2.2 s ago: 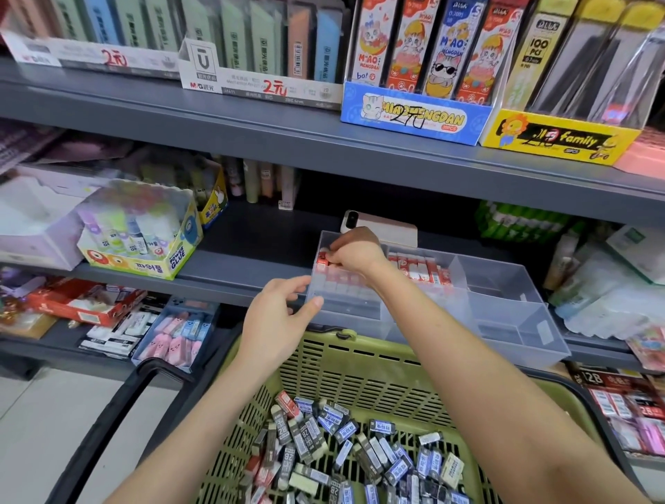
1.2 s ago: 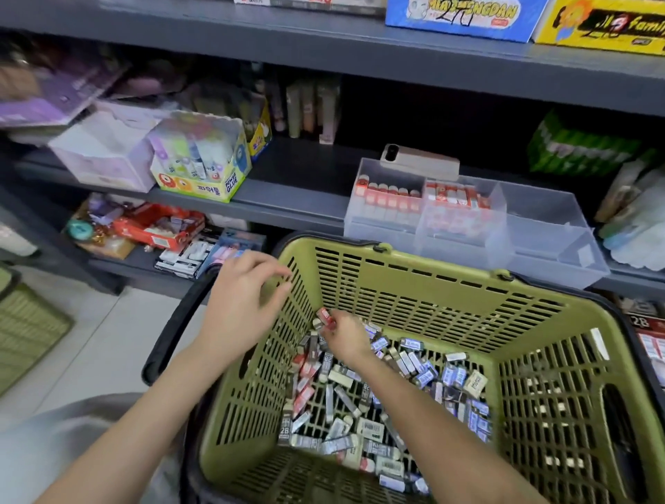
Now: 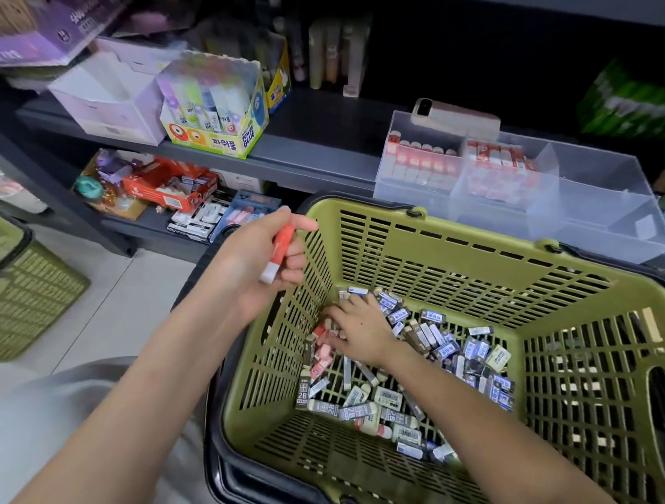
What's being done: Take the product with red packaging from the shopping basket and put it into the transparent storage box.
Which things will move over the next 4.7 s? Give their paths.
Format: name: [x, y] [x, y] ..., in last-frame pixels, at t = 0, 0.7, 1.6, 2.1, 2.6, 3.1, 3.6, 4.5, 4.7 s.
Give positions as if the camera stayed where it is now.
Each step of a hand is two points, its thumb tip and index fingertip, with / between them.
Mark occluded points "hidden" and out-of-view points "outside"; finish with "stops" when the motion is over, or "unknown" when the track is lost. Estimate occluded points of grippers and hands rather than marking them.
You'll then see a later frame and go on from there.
bunch of red-sleeved erasers: [279, 251] [286, 260] [302, 269] [316, 284] [390, 322] [374, 322] [336, 302] [324, 303] [328, 314]
red-sleeved eraser: [320, 367] [320, 367] [320, 367] [320, 367] [320, 367] [320, 367] [320, 367] [327, 381] [358, 343]
left hand: [290, 210]/[316, 228] [301, 215]/[325, 237] [314, 225]/[338, 248] [331, 244]/[349, 263] [398, 257]/[418, 290] [414, 299]/[419, 289] [372, 274]/[371, 266] [358, 280]/[357, 268] [369, 293]/[360, 281]
right hand: [323, 337]/[325, 314] [324, 367]/[318, 326] [336, 373]/[345, 348] [338, 364]/[358, 359] [382, 280]/[382, 326] [415, 273]/[397, 271] [350, 424]/[328, 394] [334, 386]/[337, 370] [357, 351]/[362, 346]

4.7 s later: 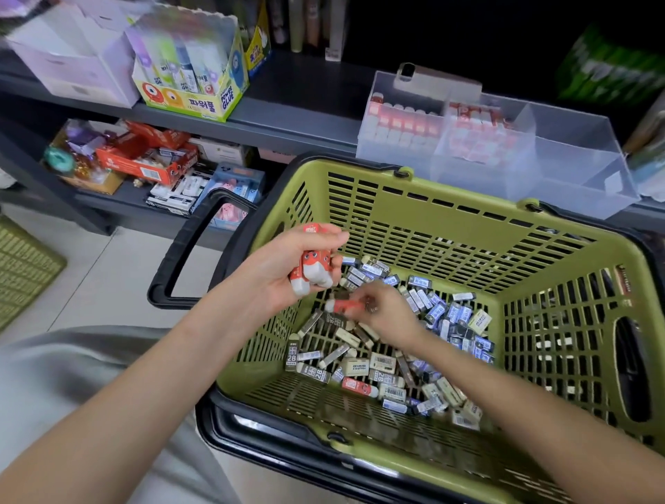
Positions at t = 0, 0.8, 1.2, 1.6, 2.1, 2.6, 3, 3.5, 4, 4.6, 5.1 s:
bunch of red-sleeved erasers: [313, 266] [332, 278] [330, 274] [335, 260] [330, 164] [328, 138] [331, 131] [342, 130] [334, 116] stops
red-sleeved eraser: [344, 306] [360, 270] [360, 264] [364, 239] [360, 138] [356, 115] [361, 105] [406, 86] [403, 102] [402, 94] [401, 85]
red-sleeved eraser: [359, 387] [356, 386] [352, 393] [405, 291] [431, 79] [390, 110] [389, 91] stops
left hand: [352, 246]/[344, 237] [372, 246]/[354, 256] [369, 237]/[353, 250] [361, 212]/[362, 234] [354, 108]/[352, 138] [352, 84]/[343, 115] [355, 74]/[350, 100] [380, 76]/[376, 108] [364, 76]/[362, 92] [355, 66]/[361, 83] [363, 64]/[382, 83]
right hand: [343, 312]/[348, 308] [362, 381]/[356, 376] [350, 392]/[359, 395] [408, 293]/[409, 284] [447, 61]/[440, 54] [394, 86]/[398, 95] [386, 58]/[383, 86] [397, 87]/[395, 82] [406, 92]/[412, 93] [362, 63]/[365, 102] [365, 102]/[361, 91]

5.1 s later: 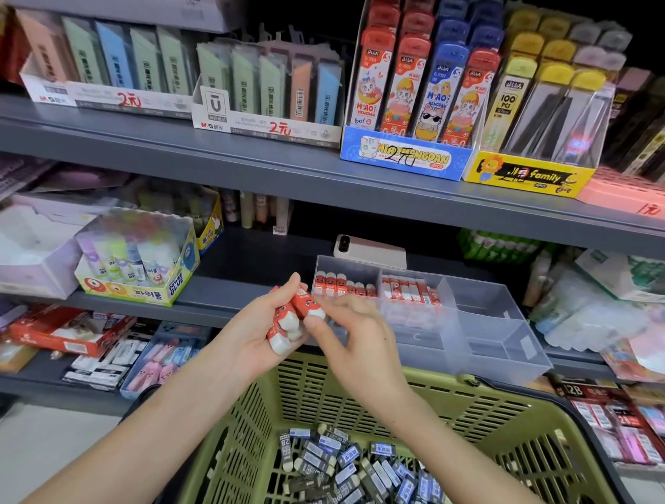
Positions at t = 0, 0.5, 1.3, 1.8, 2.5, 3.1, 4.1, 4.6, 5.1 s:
bunch of red-sleeved erasers: [284, 324] [288, 327] [279, 322] [281, 325] [276, 331] [279, 321] [303, 355] [295, 338] [286, 328]
red-sleeved eraser: [308, 306] [372, 259] [352, 286] stops
red-sleeved eraser: hidden [310, 316] [297, 315] [304, 313] [370, 281] [363, 289] stops
red-sleeved eraser: hidden hidden hidden hidden hidden [287, 305] [333, 335] [385, 271] [372, 280]
red-sleeved eraser: hidden hidden hidden hidden hidden hidden hidden [305, 327] [294, 314]
left hand: [305, 278]/[323, 291] [308, 285]/[315, 293] [304, 298]/[315, 289] [312, 293]/[326, 295] [304, 300]/[304, 309] [299, 294]/[312, 297] [341, 299]/[338, 332] [326, 316]/[327, 313] [310, 290]/[310, 303]
right hand: [308, 313]/[304, 296] [389, 247]/[384, 255] [352, 259]/[360, 273] [301, 332]/[301, 309] [382, 265]/[375, 265] [360, 271]/[359, 270] [325, 347]/[340, 335] [379, 259]/[371, 259] [371, 261]/[371, 253]

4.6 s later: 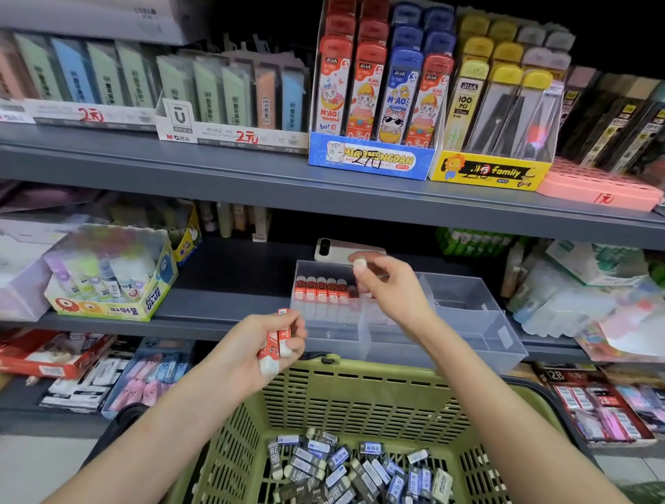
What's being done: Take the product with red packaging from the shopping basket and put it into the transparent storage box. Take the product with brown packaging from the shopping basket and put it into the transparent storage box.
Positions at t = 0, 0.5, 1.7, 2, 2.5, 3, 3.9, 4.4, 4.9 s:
bunch of red-sleeved erasers: [274, 344] [265, 335] [263, 365] [250, 345] [272, 312] [261, 294] [313, 279] [313, 286] [313, 286]
red-sleeved eraser: [362, 272] [352, 282] [353, 290] stops
red-sleeved eraser: [284, 333] [273, 321] [315, 322] [327, 268] [303, 283] stops
left hand: [304, 320]/[305, 317] [287, 295]/[289, 308] [306, 297]/[318, 323] [273, 309]/[278, 316] [269, 308]/[267, 296] [280, 285]/[275, 283] [291, 320]/[284, 291] [266, 384]/[260, 357] [306, 415]/[300, 379]
right hand: [355, 261]/[348, 261] [349, 262]/[350, 255] [319, 338]/[305, 311] [321, 279]/[324, 274] [299, 281]/[312, 280] [281, 301]/[278, 313] [321, 265]/[323, 270] [375, 463]/[376, 466] [351, 477]/[369, 478]

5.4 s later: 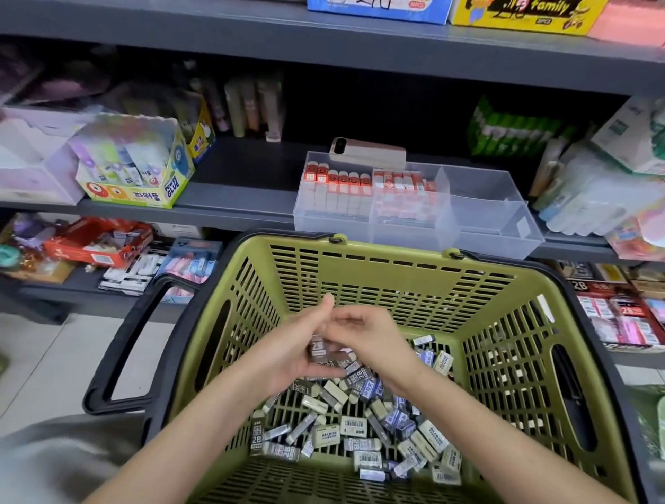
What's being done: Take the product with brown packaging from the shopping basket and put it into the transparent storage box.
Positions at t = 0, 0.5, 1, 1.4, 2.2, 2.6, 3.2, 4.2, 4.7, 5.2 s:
bunch of brown-sleeved erasers: [320, 347] [250, 302] [265, 322] [304, 338] [302, 352] [308, 354] [320, 346] [320, 350] [319, 348] [299, 309]
brown-sleeved eraser: hidden hidden hidden hidden hidden hidden hidden hidden [373, 427] [371, 327]
left hand: [339, 301]/[352, 320] [258, 258]/[270, 275] [278, 282]/[286, 296] [323, 291]/[334, 311] [337, 328]/[331, 331] [342, 338]/[334, 338] [355, 346]/[349, 322] [344, 342]/[334, 332] [344, 339]/[332, 327] [321, 297]/[303, 280]
right hand: [316, 329]/[311, 323] [317, 379]/[318, 345] [328, 362]/[324, 361] [301, 335]/[310, 318] [340, 346]/[340, 319] [363, 379]/[357, 363] [362, 342]/[363, 324] [372, 432]/[368, 393] [368, 437]/[360, 409] [367, 333]/[366, 303]

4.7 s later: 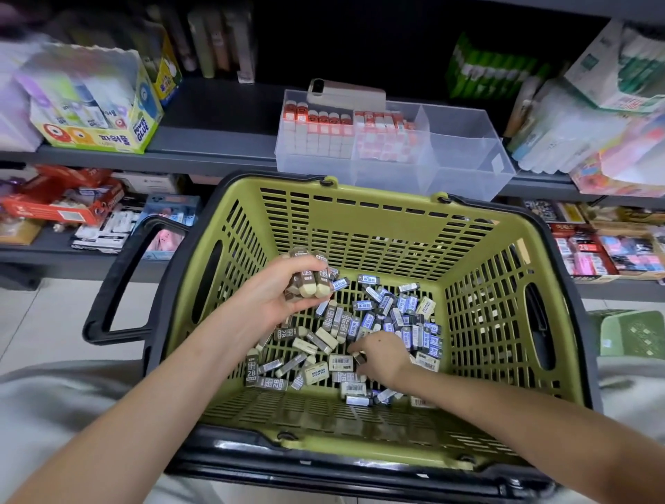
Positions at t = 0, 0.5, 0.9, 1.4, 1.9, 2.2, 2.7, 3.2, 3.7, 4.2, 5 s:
bunch of brown-sleeved erasers: [309, 281] [287, 245] [244, 165] [236, 150] [238, 146] [237, 146] [231, 133] [233, 140] [235, 144] stops
brown-sleeved eraser: [359, 357] [357, 262] [309, 121] [294, 159] [284, 156] stops
brown-sleeved eraser: hidden hidden hidden hidden [254, 148] [252, 145] [288, 129] [303, 161] stops
brown-sleeved eraser: hidden hidden hidden hidden hidden hidden hidden hidden hidden [258, 136] [311, 162]
left hand: [332, 269]/[320, 263] [309, 230]/[289, 219] [264, 147]/[240, 139] [258, 141]/[241, 126] [265, 140]/[248, 126] [255, 121]/[260, 132] [245, 99]/[254, 120] [248, 103]/[246, 125] [251, 109]/[248, 127] [252, 104]/[274, 130] [255, 110]/[257, 138]
right hand: [355, 366]/[347, 344] [353, 267]/[351, 240] [311, 127]/[310, 105] [297, 164]/[303, 159] [288, 133]/[288, 146] [246, 128]/[241, 123] [285, 146]/[292, 143] [298, 165]/[308, 161] [303, 163]/[313, 165] [255, 128]/[257, 123] [305, 160]/[318, 161]

